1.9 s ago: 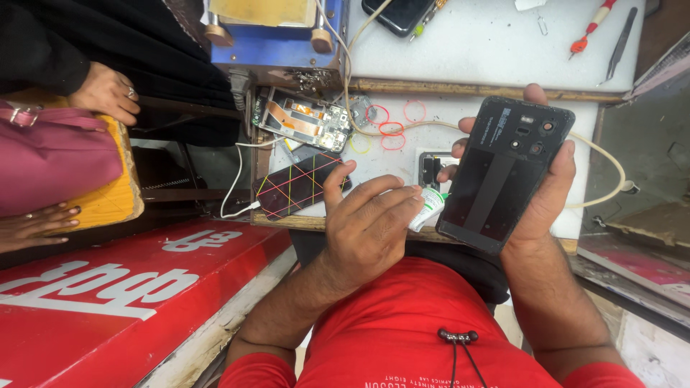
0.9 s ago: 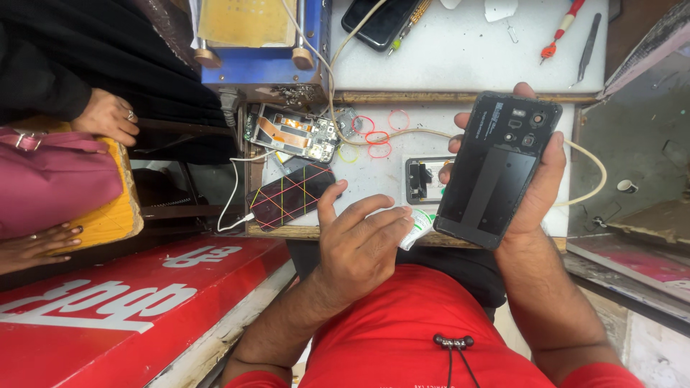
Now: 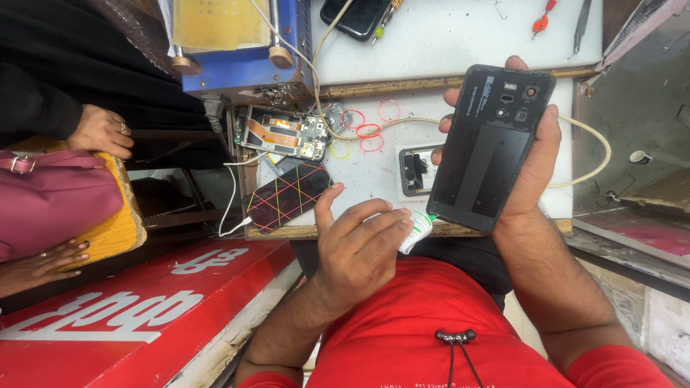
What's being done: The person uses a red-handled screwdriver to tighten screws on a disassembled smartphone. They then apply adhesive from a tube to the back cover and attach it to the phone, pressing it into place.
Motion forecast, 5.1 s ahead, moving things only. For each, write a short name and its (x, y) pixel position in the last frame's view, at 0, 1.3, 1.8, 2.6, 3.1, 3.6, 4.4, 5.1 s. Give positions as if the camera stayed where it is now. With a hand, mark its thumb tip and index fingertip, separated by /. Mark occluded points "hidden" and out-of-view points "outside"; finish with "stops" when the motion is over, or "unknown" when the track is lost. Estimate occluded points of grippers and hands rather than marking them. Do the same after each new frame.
dark phone back cover: (491, 148) (482, 145) (473, 149) (464, 157) (456, 162) (452, 168) (452, 169) (454, 189)
white and green adhesive tube: (416, 230) (466, 240) (467, 233) (465, 222) (463, 212) (462, 207) (467, 200) (464, 177)
left hand: (398, 227)/(407, 223) (447, 237)/(455, 233) (447, 226)/(458, 223) (444, 215)/(457, 210) (433, 211)/(451, 203) (433, 207)/(451, 197) (435, 200)/(454, 189) (432, 178)/(453, 167)
right hand: (560, 107)/(510, 66) (548, 103)/(498, 66) (535, 106)/(485, 69) (527, 116)/(472, 75) (519, 122)/(461, 84) (514, 132)/(453, 96) (513, 131)/(453, 98) (506, 137)/(445, 108)

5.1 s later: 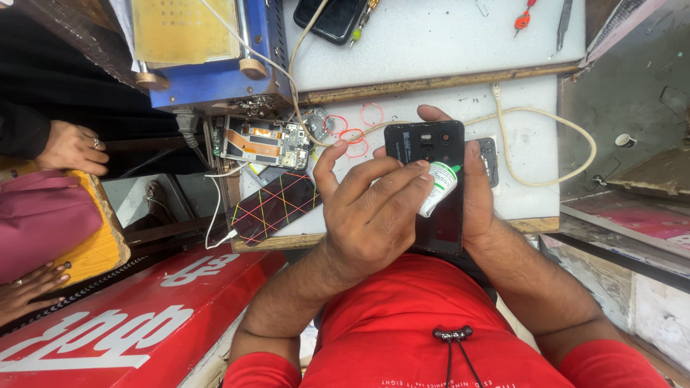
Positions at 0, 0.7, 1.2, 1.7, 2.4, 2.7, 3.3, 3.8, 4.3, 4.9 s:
dark phone back cover: (433, 194) (427, 199) (426, 201) (421, 200) (424, 201) (428, 198) (429, 197) (432, 197) (481, 190) (438, 219)
white and green adhesive tube: (439, 185) (421, 170) (408, 174) (375, 177) (374, 173) (351, 168) (343, 170) (361, 160) (408, 35) (406, 29)
left hand: (408, 187)/(426, 176) (388, 176)/(408, 160) (383, 178)/(400, 161) (362, 179)/(375, 157) (363, 180)/(374, 159) (346, 177)/(354, 152) (339, 178)/(346, 154) (359, 170)/(369, 142) (424, 31)/(408, 2) (368, 206)/(445, 238)
right hand: (480, 141)/(421, 111) (469, 150)/(416, 122) (460, 151)/(410, 121) (457, 154)/(415, 120) (463, 152)/(427, 115) (474, 156)/(433, 115) (476, 156)/(433, 115) (479, 153)/(435, 114) (549, 153)/(499, 105) (508, 195)/(483, 117)

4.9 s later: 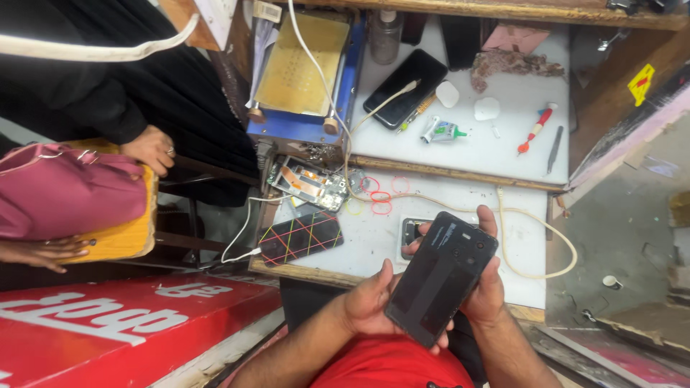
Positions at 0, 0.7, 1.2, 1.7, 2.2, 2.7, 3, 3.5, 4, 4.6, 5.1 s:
dark phone back cover: (441, 278) (415, 244) (362, 191) (355, 200) (440, 229) (457, 234) (452, 237) (451, 238) (448, 239) (435, 245) (428, 247)
left hand: (384, 258)/(444, 299) (394, 281)/(391, 236) (338, 225)/(377, 199) (338, 244)/(370, 207) (415, 276)/(421, 235) (430, 266)/(440, 236) (429, 268)/(438, 237) (429, 269)/(438, 237) (431, 273)/(437, 241) (400, 275)/(405, 243) (394, 270)/(399, 244)
right hand: (499, 264)/(482, 205) (507, 269)/(509, 260) (443, 292)/(447, 268) (386, 303)/(399, 261) (508, 276)/(510, 252) (501, 272)/(503, 249) (476, 264)/(477, 250) (468, 269)/(474, 256) (451, 276)/(460, 247) (456, 277)/(455, 228) (444, 279)/(447, 227)

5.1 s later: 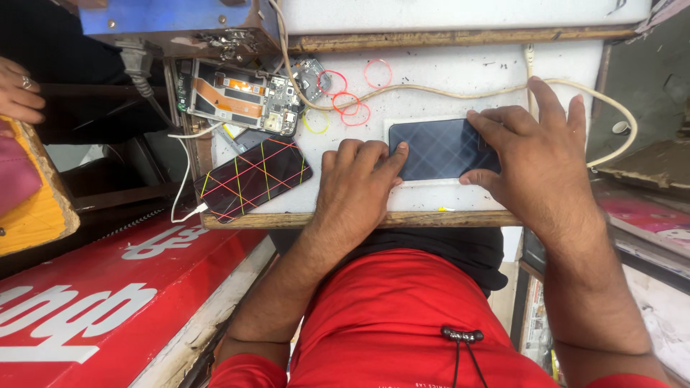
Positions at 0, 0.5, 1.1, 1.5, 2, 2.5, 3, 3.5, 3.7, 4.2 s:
left hand: (400, 182)/(406, 148) (402, 180)/(404, 154) (397, 176)/(404, 150) (400, 177)/(403, 148) (401, 177)/(399, 147) (417, 253)/(392, 115) (452, 197)/(455, 142) (443, 189)/(424, 125) (437, 186)/(420, 119) (404, 189)/(392, 144)
right hand: (466, 184)/(472, 115) (453, 184)/(449, 119) (438, 178)/(442, 115) (496, 169)/(522, 124) (499, 178)/(516, 163) (384, 317)/(385, 243) (554, 138)/(588, 79) (461, 175)/(473, 133) (456, 179)/(473, 133) (457, 184)/(473, 136)

